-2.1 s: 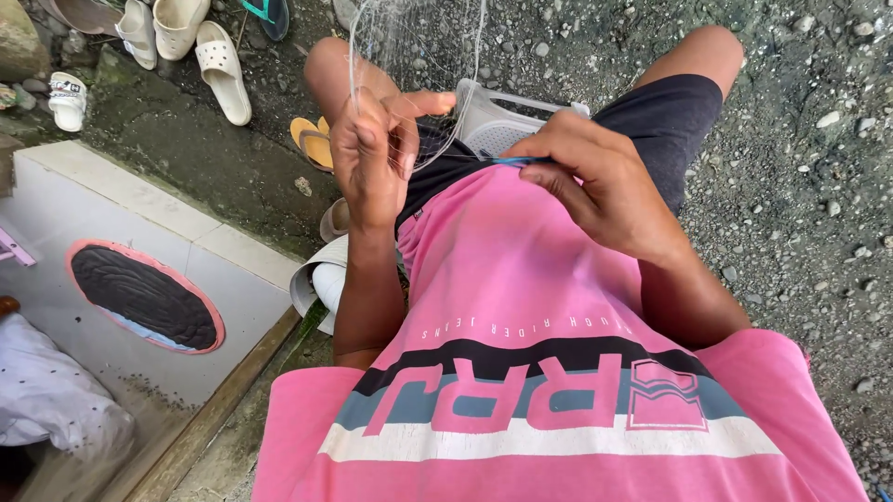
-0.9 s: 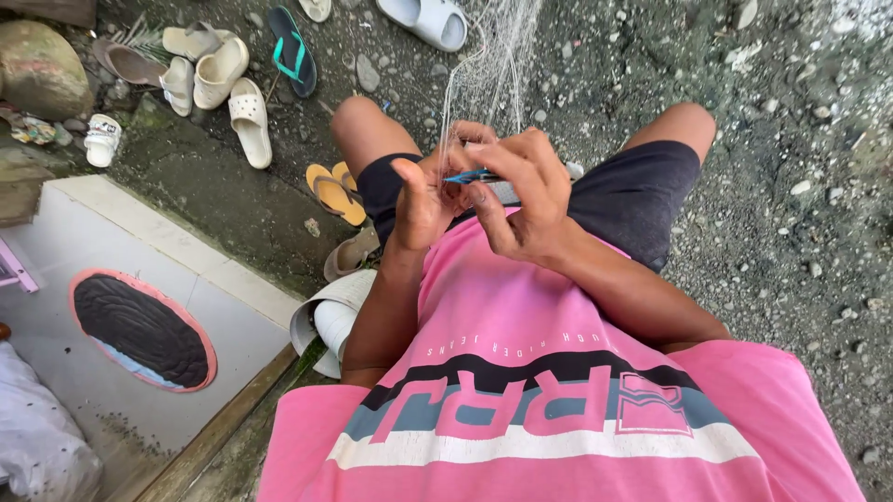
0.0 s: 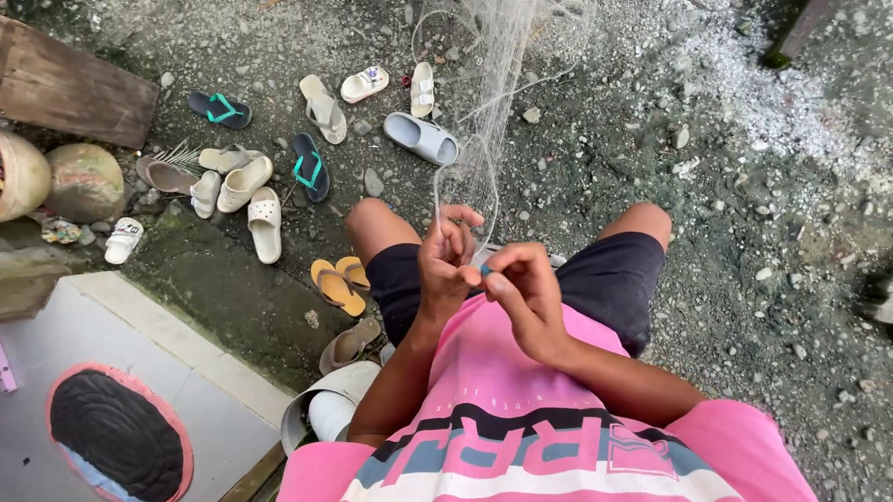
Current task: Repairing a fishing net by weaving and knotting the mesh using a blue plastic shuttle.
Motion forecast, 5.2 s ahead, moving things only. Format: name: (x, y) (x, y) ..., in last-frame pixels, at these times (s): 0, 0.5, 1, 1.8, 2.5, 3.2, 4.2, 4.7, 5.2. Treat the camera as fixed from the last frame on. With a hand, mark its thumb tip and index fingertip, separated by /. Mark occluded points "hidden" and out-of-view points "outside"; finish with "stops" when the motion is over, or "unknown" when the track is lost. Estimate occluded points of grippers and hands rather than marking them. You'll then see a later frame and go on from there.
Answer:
blue plastic netting shuttle: (487, 272) (542, 260) (538, 272) (584, 229) (378, 258) (363, 276) (359, 269) (380, 270) (385, 271)
white nylon fishing net: (481, 132) (464, 190) (475, 204) (437, 205) (434, 236) (419, 219) (412, 205) (439, 212) (439, 215)
small metal clipper: hidden hidden hidden hidden hidden (507, 226) (446, 251) (481, 274) (480, 269)
left hand: (479, 275)/(458, 254) (488, 263)/(454, 282) (487, 266)/(451, 287) (446, 244)/(428, 224) (404, 246)/(405, 241) (373, 256)/(388, 239) (377, 256)/(403, 237) (400, 262)/(410, 277) (403, 262)/(410, 275)
right hand: (494, 279)/(494, 265) (521, 296)/(526, 257) (523, 274)/(517, 262) (558, 230)/(533, 196) (509, 268)/(521, 245) (510, 230)/(504, 229) (450, 252)/(452, 243) (482, 271)/(484, 275) (478, 271)/(482, 270)

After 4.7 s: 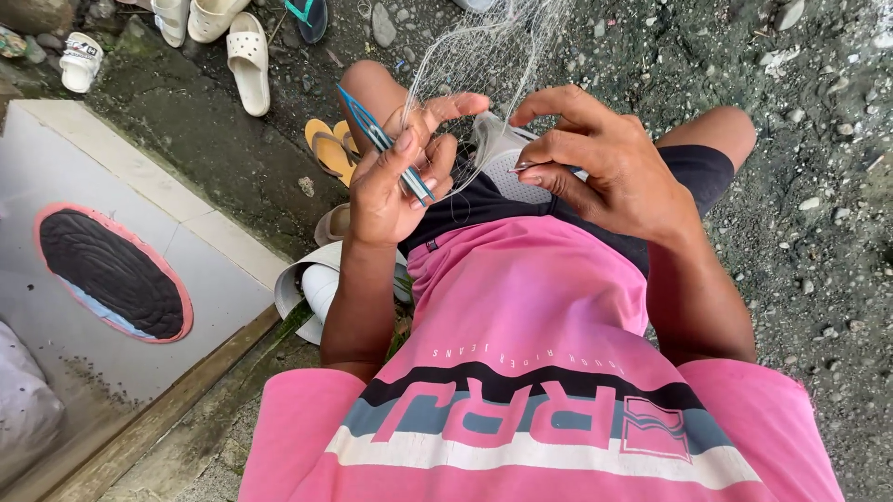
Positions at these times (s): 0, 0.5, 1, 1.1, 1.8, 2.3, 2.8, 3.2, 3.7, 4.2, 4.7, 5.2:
blue plastic netting shuttle: (385, 144) (391, 146) (402, 179) (405, 180) (411, 182) (400, 194) (406, 201) (410, 196) (342, 122) (356, 99) (359, 18) (400, 23)
white nylon fishing net: (481, 63) (480, 68) (484, 78) (488, 81) (489, 88) (475, 91) (477, 98) (479, 98) (430, 56) (456, 17) outside outside
small metal clipper: (525, 167) (524, 161) (523, 138) (525, 139) (527, 134) (512, 164) (501, 167) (501, 158) hidden hidden hidden hidden
left hand: (415, 135)/(425, 158) (418, 136)/(425, 155) (436, 179)/(430, 197) (437, 180)/(433, 196) (446, 174)/(442, 190) (435, 186)/(438, 191) (444, 190)/(445, 191) (448, 185)/(449, 188) (347, 92)/(367, 111) (365, 73)/(382, 94) (382, 6)/(419, 33) (426, 22)/(439, 51)
right hand: (527, 165)/(528, 169) (522, 163)/(526, 163) (521, 150)/(517, 140) (525, 151)/(516, 137) (533, 145)/(533, 139) (507, 164)/(507, 155) (500, 172)/(506, 160) (510, 157)/(517, 152) (572, 95)/(554, 103) (498, 124)/(485, 124) (493, 173)/(499, 154) (538, 408)/(537, 360)

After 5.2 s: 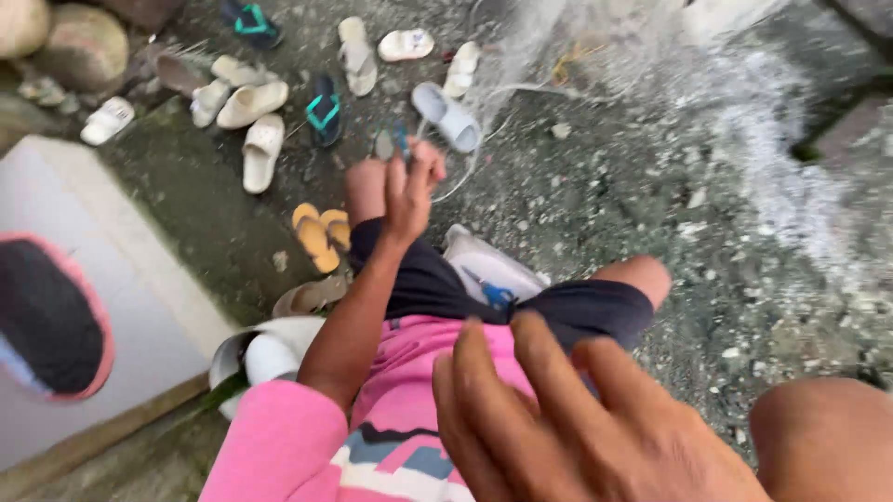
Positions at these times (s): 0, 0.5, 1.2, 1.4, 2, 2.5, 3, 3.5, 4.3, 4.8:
blue plastic netting shuttle: (402, 142) (462, 215) (580, 216) (626, 257) (600, 244) (599, 249) (586, 244) (586, 271) (405, 174) (371, 154)
white nylon fishing net: (488, 91) (536, 104) (563, 99) (606, 128) (596, 125) (599, 123) (609, 121) (561, 107) (519, 102) (466, 110)
left hand: (421, 145)/(427, 166) (417, 164)/(413, 146) (420, 217)/(398, 190) (375, 259)/(330, 248) (359, 172)/(315, 177) (412, 241)/(347, 216) (438, 177)/(414, 156) (488, 199)/(481, 186) (411, 166)/(430, 172) (369, 140)/(391, 141)
right hand: (454, 396)/(459, 361) (442, 227)/(472, 180) (557, 199)/(570, 217) (607, 230)/(619, 248) (586, 223)/(597, 238) (588, 226)/(598, 241) (575, 220)/(587, 234) (615, 247)/(595, 249) (589, 300)/(643, 301) (619, 202)/(672, 192)

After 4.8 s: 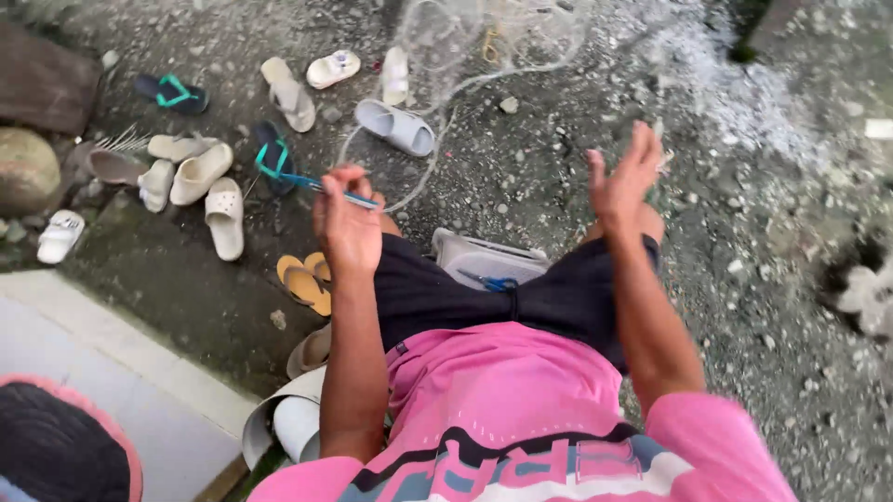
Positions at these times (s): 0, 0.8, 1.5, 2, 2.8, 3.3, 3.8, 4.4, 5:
blue plastic netting shuttle: (332, 191) (467, 204) (666, 239) (623, 242) (598, 231) (493, 261) (499, 252) (537, 250) (498, 238)
white nylon fishing net: (412, 119) (450, 123) (525, 191) (541, 177) (513, 173) (406, 191) (408, 173) (405, 154) (418, 175)
blue-handled scissors: (491, 282) (491, 282) (491, 282) (491, 282) (491, 282) (491, 287) (500, 262) (514, 263) (496, 259)
small metal clipper: hidden hidden hidden hidden hidden hidden hidden (510, 239) (459, 214)
left hand: (326, 178)/(349, 172) (385, 194)/(391, 183) (382, 183)/(395, 163) (430, 182)/(472, 174) (430, 182)/(451, 178) (398, 206)/(418, 195) (360, 183)/(386, 189) (420, 191)/(388, 204) (451, 224)/(415, 236)
right hand: (587, 157)/(635, 131) (493, 156)/(474, 183) (671, 227)/(695, 239) (623, 228)/(650, 238) (586, 217)/(611, 229) (480, 272)/(502, 259) (489, 270)/(496, 256) (506, 246)/(503, 240) (462, 226)/(460, 220)

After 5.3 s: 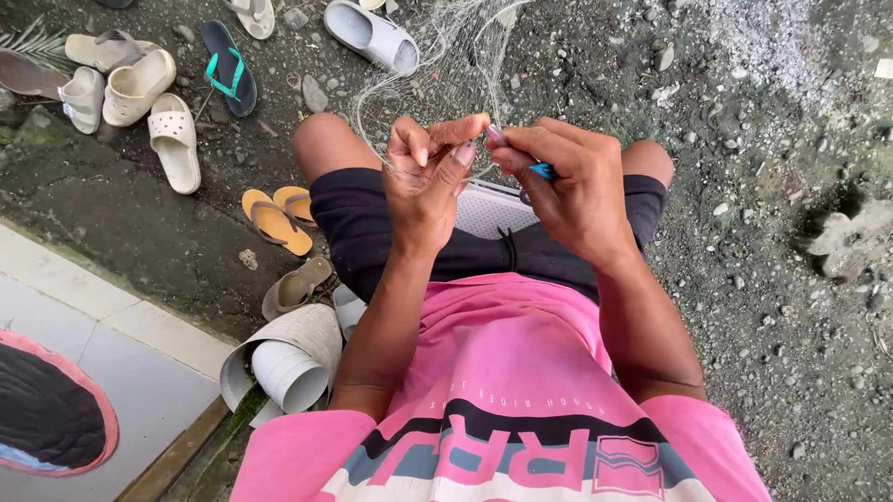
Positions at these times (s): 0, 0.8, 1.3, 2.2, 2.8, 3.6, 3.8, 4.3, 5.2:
blue plastic netting shuttle: (540, 170) (542, 159) (549, 163) (530, 147) (537, 144) (517, 130) (533, 161) (552, 179) (577, 130)
white nylon fishing net: (440, 77) (445, 86) (397, 84) (434, 91) (430, 100) (437, 89) (444, 87) (488, 94) (477, 76)
blue-handled scissors: (526, 194) (530, 200) (521, 199) (526, 205) (519, 205) (505, 171) (522, 202) (544, 209) (572, 184)
small metal clipper: (495, 137) (499, 125) (493, 149) (477, 129) (469, 138) (486, 112) (502, 141) (522, 155) (521, 106)
left hand: (470, 143)/(427, 156) (473, 139)/(436, 156) (412, 126)/(384, 151) (450, 147)/(422, 161) (443, 143)/(416, 140) (427, 145)/(397, 139) (423, 142)/(392, 138) (468, 130)/(425, 138) (485, 135)/(439, 149)
right hand: (494, 150)/(490, 152) (496, 144)/(488, 146) (486, 174)/(485, 157) (474, 153)/(476, 152) (472, 156)/(480, 142) (488, 122)/(490, 140) (502, 153)/(508, 170) (523, 170)/(528, 178) (514, 125)/(520, 125)

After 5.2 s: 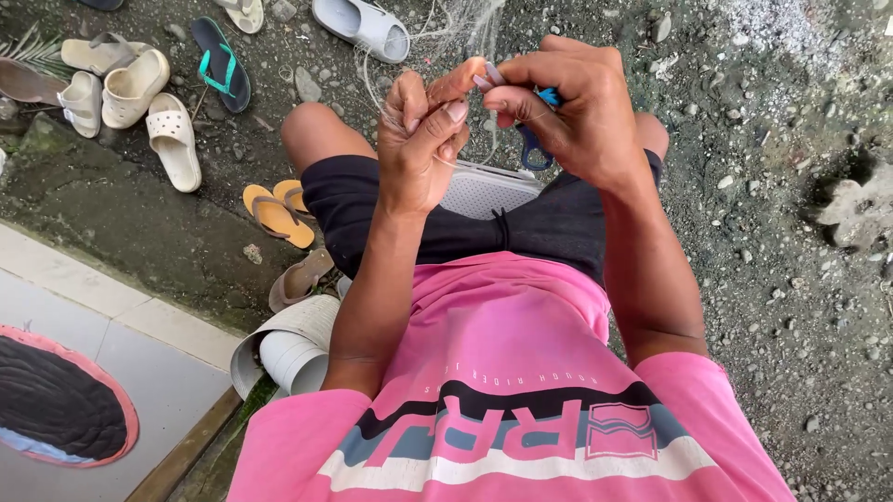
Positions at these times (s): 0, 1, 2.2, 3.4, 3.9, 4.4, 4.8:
blue plastic netting shuttle: (547, 98) (609, 92) (570, 95) (559, 103) (556, 114) (560, 58) (544, 66)
white nylon fishing net: (446, 49) (496, 45) (490, 35) (474, 47) (467, 42) (466, 28) (459, 32)
blue-handled scissors: (534, 148) (567, 130) (552, 148) (533, 135) (551, 146) (561, 111) hidden
small metal clipper: (490, 77) (586, 56) (517, 70) (526, 79) (509, 98) (507, 39) (503, 34)
left hand: (461, 110)/(416, 126) (466, 54)/(483, 62) (492, 102)/(463, 103) (453, 87)/(446, 87) (455, 91)/(442, 93) (466, 81)/(444, 86) (469, 81)/(449, 87)
right hand: (484, 96)/(492, 96) (580, 71)/(574, 91) (508, 88)/(516, 76) (525, 87)/(522, 103) (507, 107)/(519, 111) (496, 65)/(502, 55) (508, 49)/(517, 65)

